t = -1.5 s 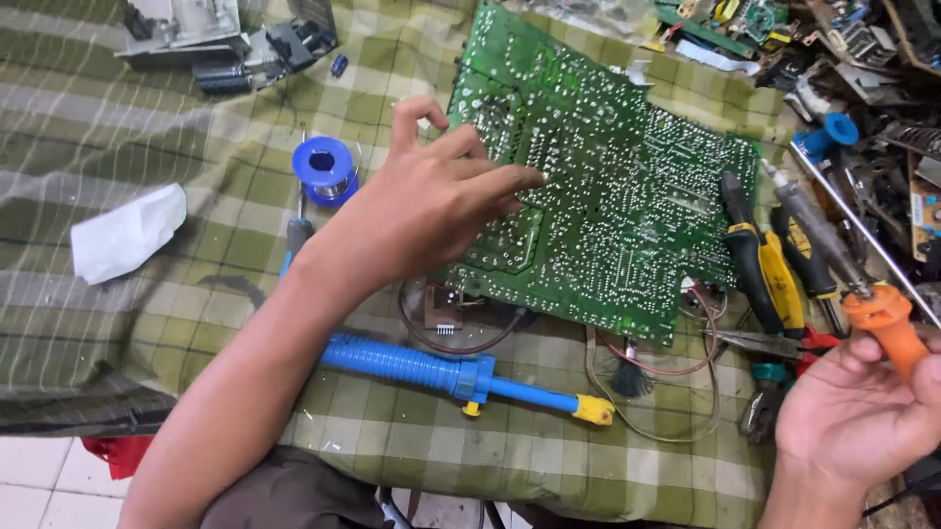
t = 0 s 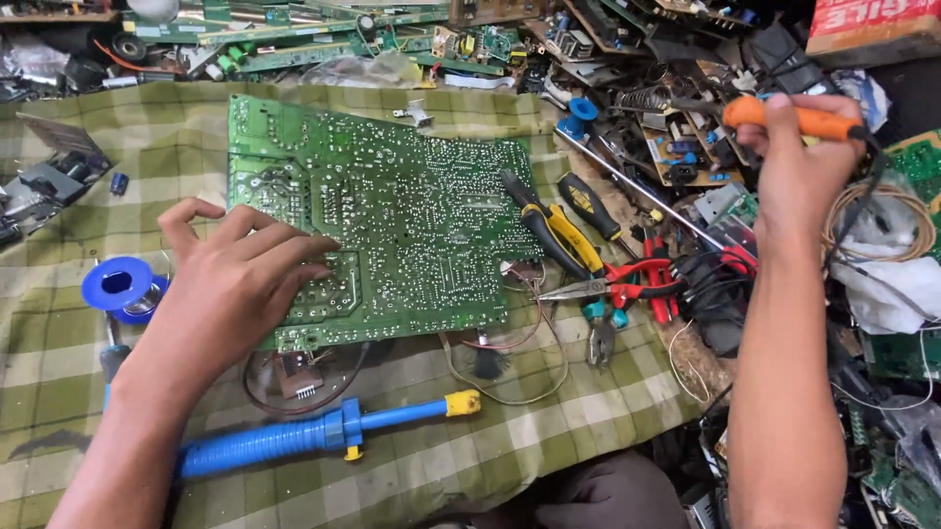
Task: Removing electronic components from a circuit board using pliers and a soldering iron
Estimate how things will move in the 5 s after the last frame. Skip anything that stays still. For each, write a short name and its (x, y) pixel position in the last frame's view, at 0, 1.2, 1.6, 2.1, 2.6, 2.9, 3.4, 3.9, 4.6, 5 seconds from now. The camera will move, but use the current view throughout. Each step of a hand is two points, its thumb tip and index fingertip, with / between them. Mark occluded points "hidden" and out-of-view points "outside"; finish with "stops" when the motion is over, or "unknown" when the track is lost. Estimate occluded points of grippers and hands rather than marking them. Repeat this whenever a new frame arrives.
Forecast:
small brown circuit board: (298, 376) (298, 376) (298, 376) (298, 376) (298, 376) (294, 373) (338, 356) (382, 317) (255, 250) (192, 215)
left hand: (321, 267)/(336, 251) (301, 251)/(286, 231) (315, 254)/(305, 232) (306, 249)/(298, 234) (232, 224)/(227, 205) (236, 221)/(232, 208) (260, 237)/(254, 221) (362, 386)/(368, 282) (265, 309)/(215, 211) (195, 246)/(160, 199)
right hand: (777, 97)/(796, 105) (351, 374)/(340, 352) (451, 286)/(446, 268) (375, 391)/(379, 373) (261, 385)/(249, 373) (260, 367)/(263, 369) (308, 354)/(312, 345) (385, 297)/(396, 286) (387, 344)/(380, 260) (406, 353)/(375, 262)

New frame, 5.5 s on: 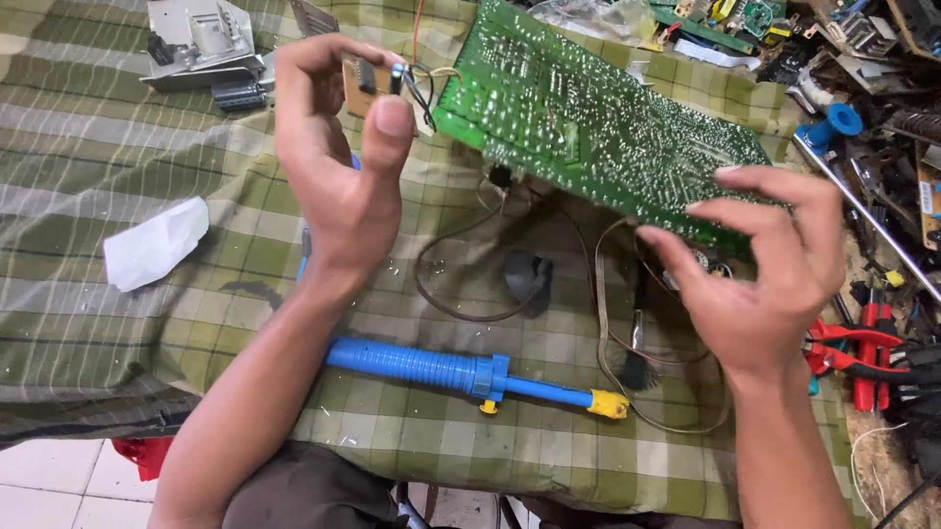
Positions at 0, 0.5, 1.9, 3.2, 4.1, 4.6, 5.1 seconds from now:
large green circuit board: (603, 129) (602, 119) (630, 95) (628, 75) (625, 77) (630, 68) (632, 73)
small brown circuit board: (370, 84) (401, 101) hidden (573, 276) stops
yellow and black cutting pliers: (754, 243) (754, 243) (754, 243) (754, 243) (748, 246) (790, 214) (756, 249)
left hand: (390, 103)/(371, 55) (436, 122)/(410, 78) (677, 207)/(668, 200) (653, 161)/(667, 145) (634, 189)/(652, 135) (649, 168)/(655, 115) (645, 166)/(639, 92)
right hand: (648, 227)/(704, 205) (650, 208)/(710, 201) (744, 170)/(806, 157) (800, 297)/(759, 235) (737, 251)/(769, 240) (811, 244)/(803, 230) (772, 272)/(746, 233)

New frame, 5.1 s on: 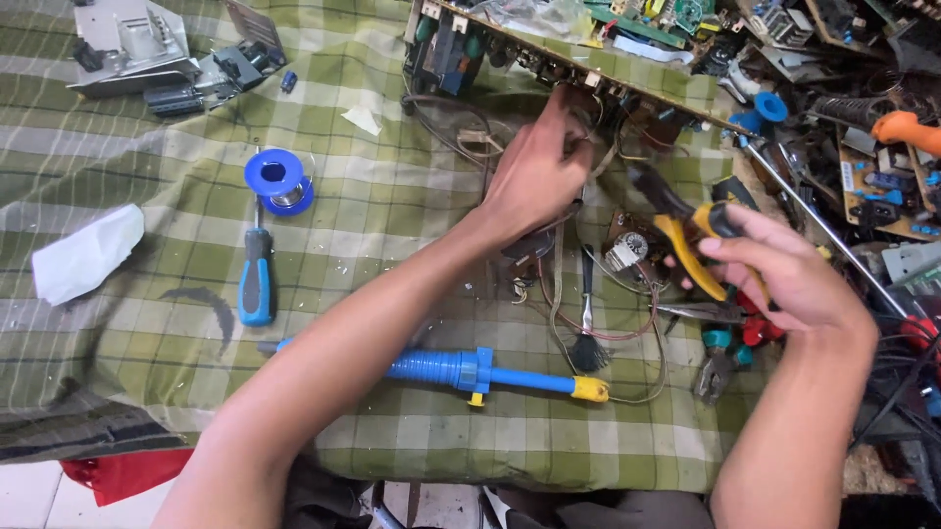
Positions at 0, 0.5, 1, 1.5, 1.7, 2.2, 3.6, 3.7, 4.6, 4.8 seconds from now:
large green circuit board: (570, 66) (569, 71) (568, 71) (568, 68) (569, 69) (567, 77) (573, 102) (569, 116) (541, 172) (541, 172)
yellow and black cutting pliers: (688, 228) (649, 200) (639, 190) (630, 182) (627, 179) (624, 170) (777, 245) (777, 245) (743, 240) (738, 239)
long beige wire: (559, 294) (555, 295) (553, 294) (552, 292) (553, 293) (554, 295) (568, 308) (578, 313) (578, 355) (566, 244)
left hand: (582, 154)/(573, 83) (584, 150)/(570, 83) (582, 149)/(566, 83) (580, 148)/(562, 74) (579, 151)/(561, 76) (578, 153)/(558, 82) (554, 294)/(607, 243) (524, 331)/(595, 283) (578, 324)/(570, 318) (561, 309)/(538, 304)
right hand: (704, 249)/(681, 214) (650, 217)/(651, 201) (645, 203)/(640, 168) (636, 197)/(631, 176) (633, 193)/(622, 178) (608, 207)/(614, 199) (707, 183)/(717, 175) (698, 217)/(701, 215) (694, 284)/(679, 264) (717, 245)/(726, 216)

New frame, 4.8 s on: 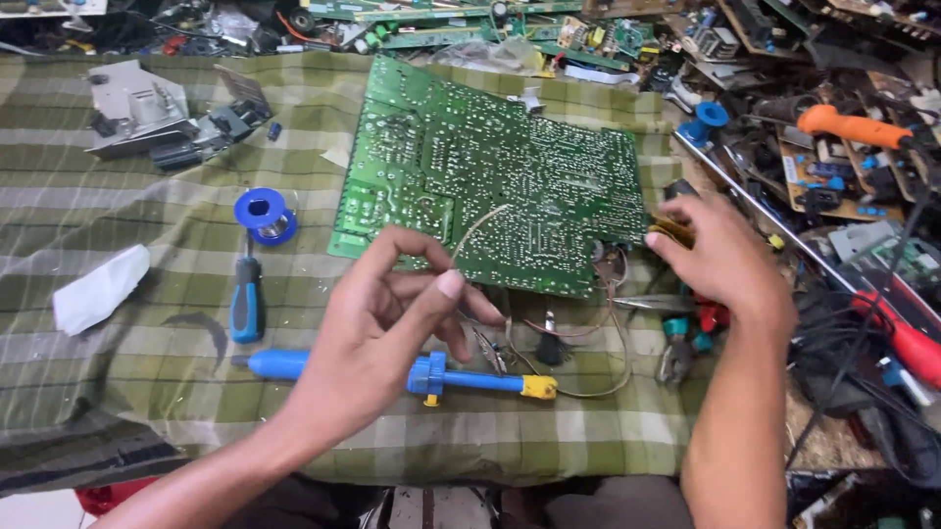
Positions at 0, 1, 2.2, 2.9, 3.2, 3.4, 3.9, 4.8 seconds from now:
yellow and black cutting pliers: (669, 231) (578, 172) (753, 389) (800, 457) (799, 443) (790, 434) (802, 445) (864, 421)
long beige wire: (473, 235) (429, 245) (457, 271) (497, 290) (484, 285) (464, 283) (434, 259) (440, 189)
left hand: (456, 281)/(446, 283) (409, 274)/(452, 271) (432, 295)/(455, 308) (474, 317)/(493, 330) (456, 316)/(478, 331) (437, 312)/(466, 327) (416, 298)/(446, 310) (423, 197)/(464, 183)
right hand: (653, 238)/(661, 212) (618, 218)/(592, 206) (754, 383)/(811, 372) (803, 471)/(802, 528) (806, 461)/(787, 490) (783, 452)/(775, 492) (810, 435)/(812, 497) (870, 484)/(837, 415)

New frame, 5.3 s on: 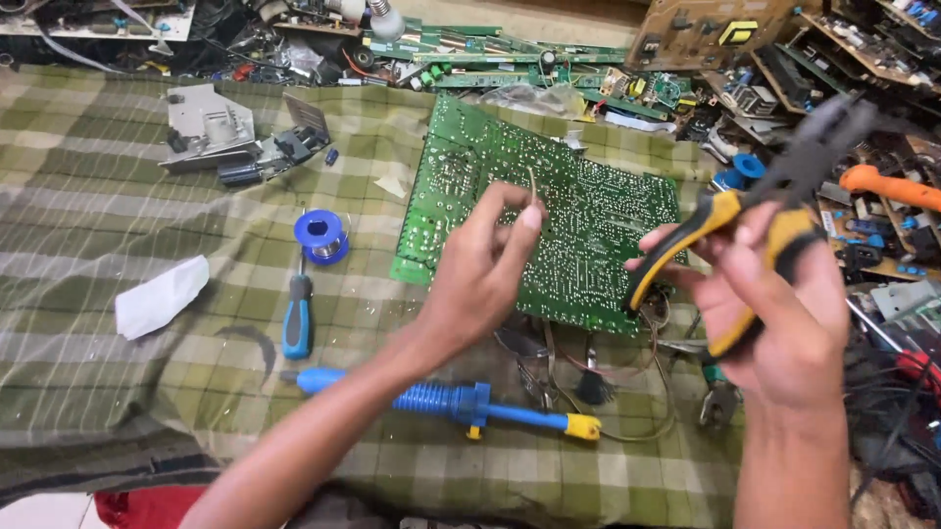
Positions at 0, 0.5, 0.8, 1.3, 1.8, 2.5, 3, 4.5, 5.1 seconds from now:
yellow and black cutting pliers: (753, 220) (646, 268) (604, 275) (608, 286) (604, 292) (601, 293) (599, 300) (599, 293) (605, 296)
long beige wire: (532, 191) (532, 238) (530, 240) (539, 267) (547, 286) (550, 288) (545, 286) (544, 278) (550, 278)
left hand: (536, 218)/(541, 223) (525, 252)/(530, 249) (519, 265)/(527, 255) (523, 281)/(538, 265) (529, 300)/(534, 283) (533, 304)/(539, 288) (533, 301)/(533, 278) (532, 289)/(530, 275) (537, 288)/(538, 278)
right hand: (733, 257)/(739, 248) (608, 275)/(647, 299) (573, 287)/(615, 291) (580, 303)/(618, 305) (573, 307)/(611, 303) (572, 308)/(608, 305) (567, 314)/(605, 303) (567, 304)/(607, 298) (573, 305)/(621, 261)

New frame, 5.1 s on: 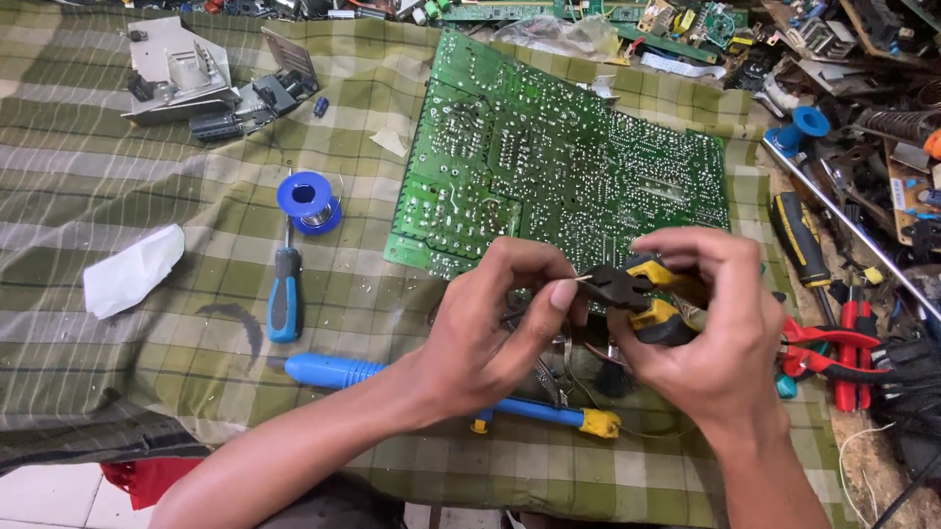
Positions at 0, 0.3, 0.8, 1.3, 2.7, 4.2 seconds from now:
long beige wire: (579, 279) (594, 299) (594, 287) (590, 282) (582, 257) (596, 273)
left hand: (563, 294)/(564, 277) (578, 311)/(573, 293) (578, 290)/(584, 286) (574, 287)/(577, 300) (571, 273)/(564, 261) (583, 288)/(580, 276)
right hand: (603, 303)/(667, 252) (617, 290)/(657, 282) (633, 268)/(666, 268) (618, 281)/(695, 308) (609, 276)/(678, 306) (631, 299)/(646, 283)

